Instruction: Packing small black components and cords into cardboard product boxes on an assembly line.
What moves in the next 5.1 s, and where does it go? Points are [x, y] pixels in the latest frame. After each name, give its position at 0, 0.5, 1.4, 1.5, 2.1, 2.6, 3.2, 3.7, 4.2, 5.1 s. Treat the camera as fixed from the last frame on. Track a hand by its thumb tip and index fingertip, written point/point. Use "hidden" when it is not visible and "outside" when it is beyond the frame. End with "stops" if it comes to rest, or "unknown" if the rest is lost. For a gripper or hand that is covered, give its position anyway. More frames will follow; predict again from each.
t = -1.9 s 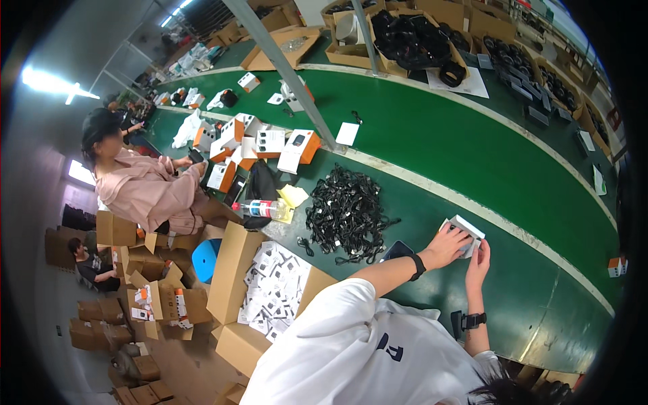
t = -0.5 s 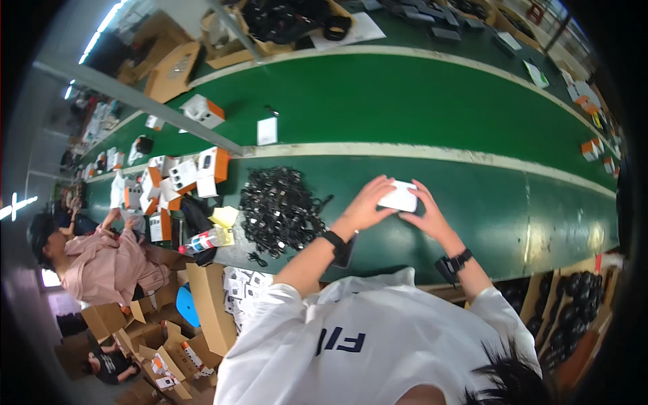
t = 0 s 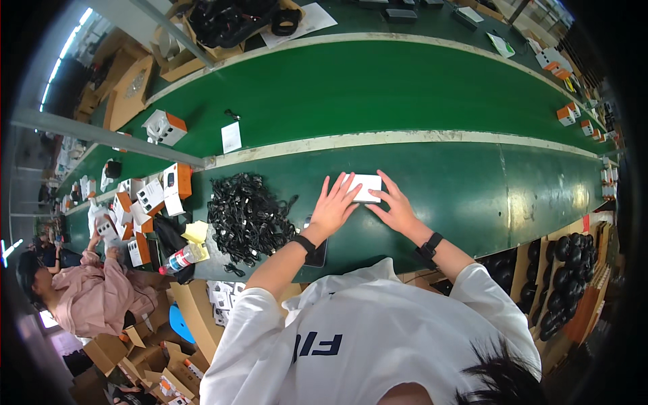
white and orange product box: [364, 188] [413, 96] [468, 82] stops
white and orange product box: [165, 128] [165, 128] [165, 128] [165, 128] [165, 128] [189, 119] [198, 113] [239, 115] [346, 190] [346, 171]
white paper leaflet: [231, 138] [231, 138] [256, 139] [250, 141] [218, 263] [220, 258] [234, 336] hidden hidden hidden
bundled black cord: [232, 114] [232, 114] [232, 114] [253, 118] [225, 109] [181, 114] [197, 111] [241, 117] [343, 192] [342, 159]
left hand: [356, 205]/[361, 184] [284, 164]/[273, 155] [261, 136]/[248, 140] [254, 139]/[244, 141] [220, 271]/[207, 279] [223, 260]/[219, 268] [242, 340]/[244, 347] [227, 305]/[221, 305] [330, 202]/[321, 185] [342, 183]/[336, 178]
right hand: [371, 203]/[372, 189] [426, 105]/[425, 80] [265, 113]/[264, 103] [257, 118]/[258, 109] [219, 111]/[219, 107] [183, 106]/[182, 107] [197, 115]/[195, 109] [252, 114]/[238, 115] [357, 203]/[346, 195] [352, 170]/[350, 163]

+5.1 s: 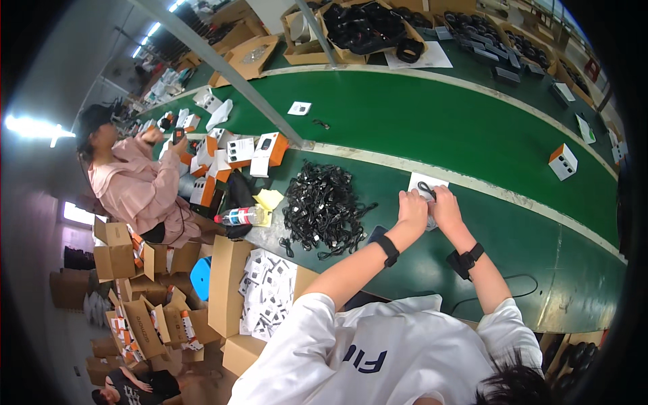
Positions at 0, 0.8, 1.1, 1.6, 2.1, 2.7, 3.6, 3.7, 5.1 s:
white and orange product box: [427, 200] [425, 203] [424, 203] [420, 199] [420, 203] [426, 208] [421, 211] [422, 213] [496, 143]
bundled black cord: [426, 189] [434, 192] [425, 198] [416, 200] hidden hidden hidden hidden hidden
left hand: [420, 210]/[416, 204] [419, 207]/[416, 207] [416, 212]/[414, 213] [410, 213]/[413, 201] [412, 210]/[419, 199] [414, 215]/[430, 203] [412, 220]/[410, 200] [413, 225]/[413, 205] [381, 182]/[380, 167]
right hand: [432, 201]/[434, 194] [431, 197]/[435, 199] [434, 203]/[435, 200] [426, 212]/[419, 205] [430, 208]/[425, 201] [440, 214]/[445, 202] [430, 221]/[435, 204] [430, 223]/[434, 205] [504, 156]/[509, 135]

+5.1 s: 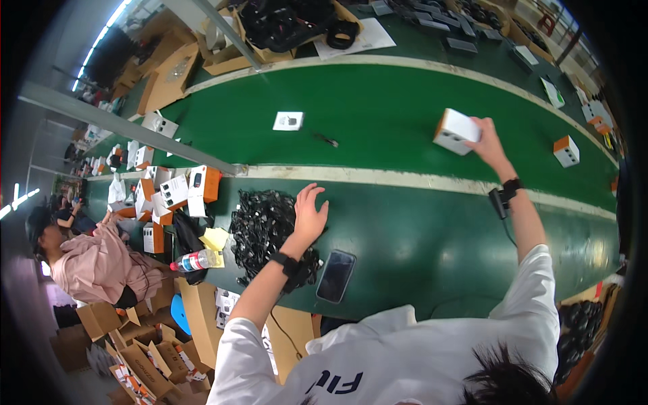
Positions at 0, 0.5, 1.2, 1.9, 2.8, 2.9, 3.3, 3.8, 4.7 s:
white and orange product box: [457, 133] [490, 125] [505, 129] stops
white paper leaflet: [289, 122] [289, 122] [312, 126] [223, 314] hidden hidden hidden hidden hidden
white paper leaflet: [181, 149] [181, 149] [181, 149] [181, 149] [181, 149] [181, 149] [181, 149] [201, 143] [158, 164]
bundled black cord: [326, 140] [333, 150] [294, 120] [210, 314] [306, 220] [307, 186] [233, 132] [231, 137] hidden
bundled black cord: hidden [198, 145] [198, 145] [198, 145] [198, 145] [198, 145] [198, 145] [218, 142] [239, 138]
left hand: [327, 203]/[323, 186] [323, 156]/[329, 150] [314, 128]/[292, 127] [233, 317]/[224, 322] [266, 221]/[269, 209] [221, 204]/[226, 200] [194, 158]/[192, 162] [216, 148]/[200, 151] [180, 176]/[179, 171]
right hand: [468, 145]/[472, 120] [503, 139]/[501, 117] [478, 189]/[476, 171] [457, 200]/[453, 186] [313, 223]/[311, 223] [305, 193]/[309, 194] [235, 141]/[238, 136] [234, 142]/[236, 135] [242, 144]/[245, 139]

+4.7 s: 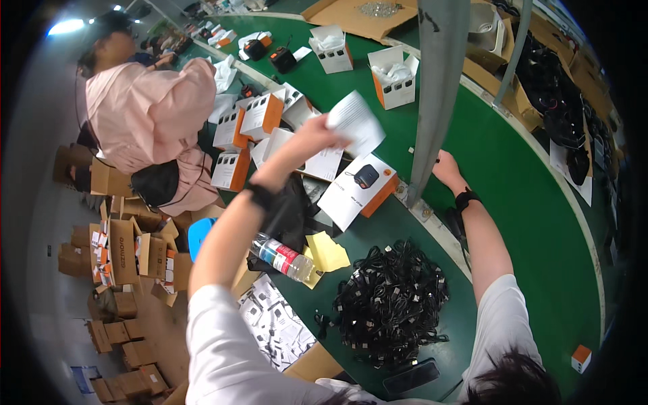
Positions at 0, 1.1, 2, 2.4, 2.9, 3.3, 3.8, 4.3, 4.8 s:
white and orange product box: [394, 79] [402, 89] [496, 163] [498, 373] [483, 387] [482, 374] [484, 370] [486, 382] [483, 384]
bundled black cord: hidden [512, 298] [509, 362] outside [491, 398] [488, 381] hidden hidden hidden
bundled black cord: [436, 160] [522, 304] [519, 372] outside outside outside outside outside outside
left hand: [346, 148]/[345, 137] [450, 125]/[441, 104] [507, 181]/[511, 176] [481, 388]/[487, 390] [462, 393]/[481, 390] [463, 393]/[483, 382] [459, 387]/[473, 378] [466, 389]/[491, 380] [467, 392]/[491, 389]
right hand: [422, 158]/[427, 155] [507, 301]/[509, 298] [501, 368]/[506, 361] outside outside/[490, 404] [486, 386]/[493, 378] [486, 386]/[486, 383] [494, 399]/[500, 391] [494, 395]/[497, 392]

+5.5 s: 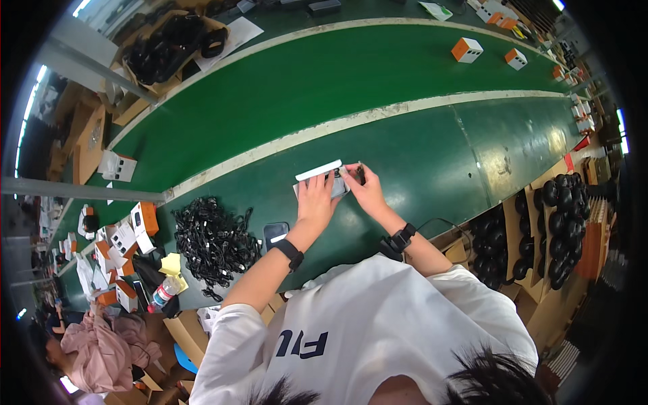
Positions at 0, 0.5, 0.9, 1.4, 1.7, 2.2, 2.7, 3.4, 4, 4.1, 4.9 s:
white and orange product box: [323, 181] [326, 186] [326, 182] [343, 176] [338, 178] [338, 177] [335, 179] [336, 184] [259, 89] [268, 83] [303, 64]
white and orange product box: [118, 167] [118, 167] [118, 167] [118, 167] [118, 167] [118, 167] [118, 167] [118, 167] [118, 167] [118, 167] [150, 155]
bundled black cord: [359, 175] [348, 185] [354, 173] [360, 160] [363, 172] [365, 180] [366, 181] [366, 191] [343, 177] [347, 178] [348, 180]
left hand: [336, 198]/[331, 170] [330, 211]/[327, 192] [306, 191]/[306, 186] [338, 198]/[328, 177] [332, 196]/[329, 179] [333, 198]/[336, 185] [333, 200]/[335, 187] [334, 201]/[327, 176] [259, 99]/[252, 81] [268, 91]/[261, 75] [140, 167]/[142, 171]
right hand: [345, 173]/[346, 169] [338, 187]/[342, 178] [333, 183]/[333, 164] [350, 170]/[346, 159] [357, 184]/[350, 168] [358, 180]/[352, 174] [359, 181]/[355, 178] [361, 188]/[355, 188] [344, 177]/[342, 169] [348, 180]/[344, 170] [349, 183]/[345, 174]

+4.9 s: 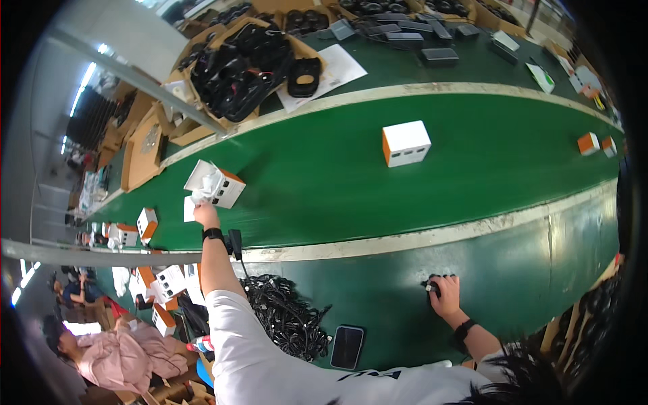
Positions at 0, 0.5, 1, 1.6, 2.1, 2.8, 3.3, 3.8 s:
white and orange product box: [216, 185] [362, 231] [432, 327] [436, 323] [441, 327] [431, 326] [433, 322] [439, 314]
bundled black cord: [433, 288] [444, 280] [443, 316] [442, 308] [442, 307] [467, 297] [451, 305] [446, 308]
left hand: [202, 198]/[204, 201] [328, 230]/[325, 238] [405, 310]/[399, 307] [418, 310]/[418, 307] [423, 329]/[431, 322] [296, 385]/[297, 381] [439, 317]/[439, 306] [430, 304]/[426, 297]
right hand: [434, 289]/[433, 281] [438, 284]/[445, 274] [447, 321]/[449, 313] [441, 312]/[445, 303] [443, 309]/[443, 304] [463, 299]/[465, 291] [450, 308]/[454, 300] [445, 311]/[449, 305]

